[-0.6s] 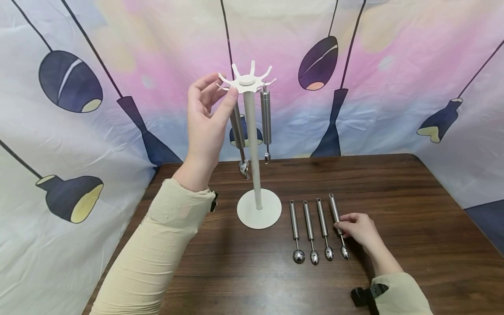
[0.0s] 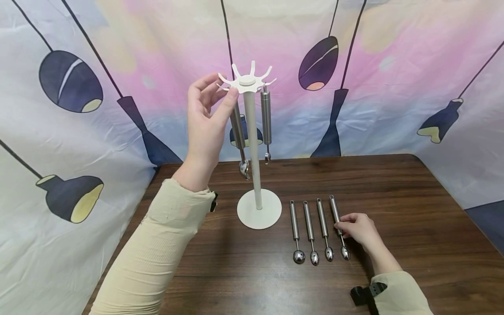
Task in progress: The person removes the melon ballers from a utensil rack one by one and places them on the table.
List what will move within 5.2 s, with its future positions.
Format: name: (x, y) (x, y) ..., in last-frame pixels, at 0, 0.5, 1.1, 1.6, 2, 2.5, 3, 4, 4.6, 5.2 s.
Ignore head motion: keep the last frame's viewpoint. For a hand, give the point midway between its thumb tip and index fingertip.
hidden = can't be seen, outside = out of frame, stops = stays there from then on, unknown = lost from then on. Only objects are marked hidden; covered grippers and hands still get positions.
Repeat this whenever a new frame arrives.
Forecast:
small oval steel melon baller: (266, 125) (266, 125) (266, 125) (266, 125) (266, 125) (266, 125) (264, 119) (273, 118) (297, 115) (315, 143)
right hand: (333, 225) (333, 224) (325, 194) (306, 170) (293, 156) (276, 139) (257, 119) (264, 110) (286, 112) (305, 141)

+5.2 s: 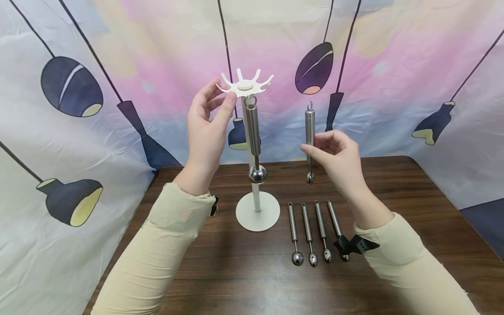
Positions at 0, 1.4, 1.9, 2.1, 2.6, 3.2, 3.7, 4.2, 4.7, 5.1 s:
small oval steel melon baller: (310, 144) (334, 183) (340, 193) (344, 195) (351, 203) (354, 215) (354, 224) (353, 227) stops
right hand: (301, 143) (326, 180) (332, 189) (336, 193) (343, 199) (346, 208) (346, 219) (346, 222) (344, 222) (345, 216)

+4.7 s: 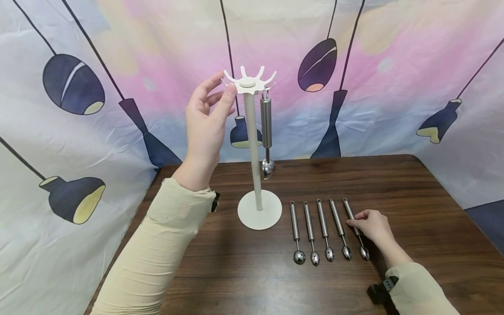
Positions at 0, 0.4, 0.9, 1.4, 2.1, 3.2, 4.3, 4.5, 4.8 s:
large steel melon baller: (267, 135) (267, 135) (267, 135) (267, 135) (267, 135) (270, 131) (311, 140) (322, 148) (335, 161)
left hand: (223, 78) (222, 81) (228, 87) (221, 80) (220, 79) (217, 80) (214, 92) (213, 100) (211, 116)
right hand: (347, 222) (348, 215) (332, 194) (307, 174) (273, 143) (262, 130) (305, 138) (315, 146) (328, 158)

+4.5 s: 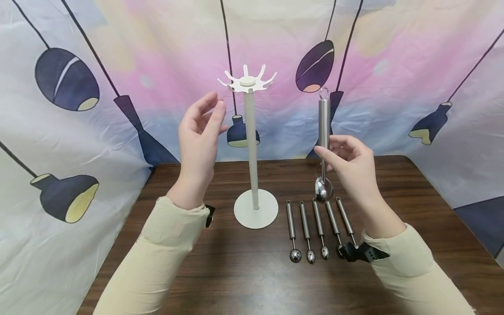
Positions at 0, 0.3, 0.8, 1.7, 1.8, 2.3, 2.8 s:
large steel melon baller: (324, 144) (335, 158) (348, 179) (364, 206) (366, 207) (369, 214) (367, 222)
left hand: (213, 97) (211, 113) (208, 147) (213, 186) (215, 189) (222, 204) (231, 216)
right hand: (314, 144) (326, 156) (340, 176) (358, 201) (360, 202) (363, 208) (359, 216)

